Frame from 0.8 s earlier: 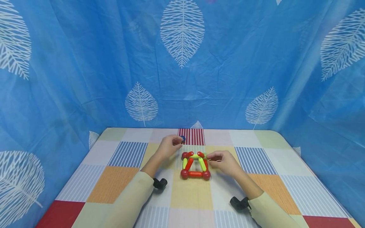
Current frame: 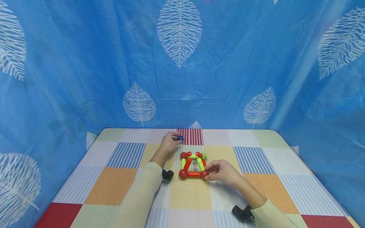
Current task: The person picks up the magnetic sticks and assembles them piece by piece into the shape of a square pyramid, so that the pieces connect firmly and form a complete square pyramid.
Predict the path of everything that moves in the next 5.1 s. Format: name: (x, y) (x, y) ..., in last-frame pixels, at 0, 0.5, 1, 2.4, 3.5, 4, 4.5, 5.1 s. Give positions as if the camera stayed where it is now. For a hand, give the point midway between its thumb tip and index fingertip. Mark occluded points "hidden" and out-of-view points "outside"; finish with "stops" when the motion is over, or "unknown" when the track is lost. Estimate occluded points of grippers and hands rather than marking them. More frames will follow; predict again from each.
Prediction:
blue magnetic ball: (180, 139) (181, 139) (180, 140) (190, 147) (194, 154) stops
left hand: (182, 138) (183, 139) (183, 140) (193, 148) (197, 155) (194, 159) (191, 167) (193, 169)

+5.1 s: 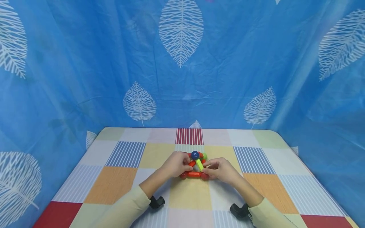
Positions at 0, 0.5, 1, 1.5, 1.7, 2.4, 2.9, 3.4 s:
left hand: (193, 169) (192, 168) (192, 167) (192, 167) (192, 167) (194, 159) (187, 167) (186, 164)
right hand: (203, 171) (203, 171) (201, 162) (201, 163) (201, 164) (202, 165) stops

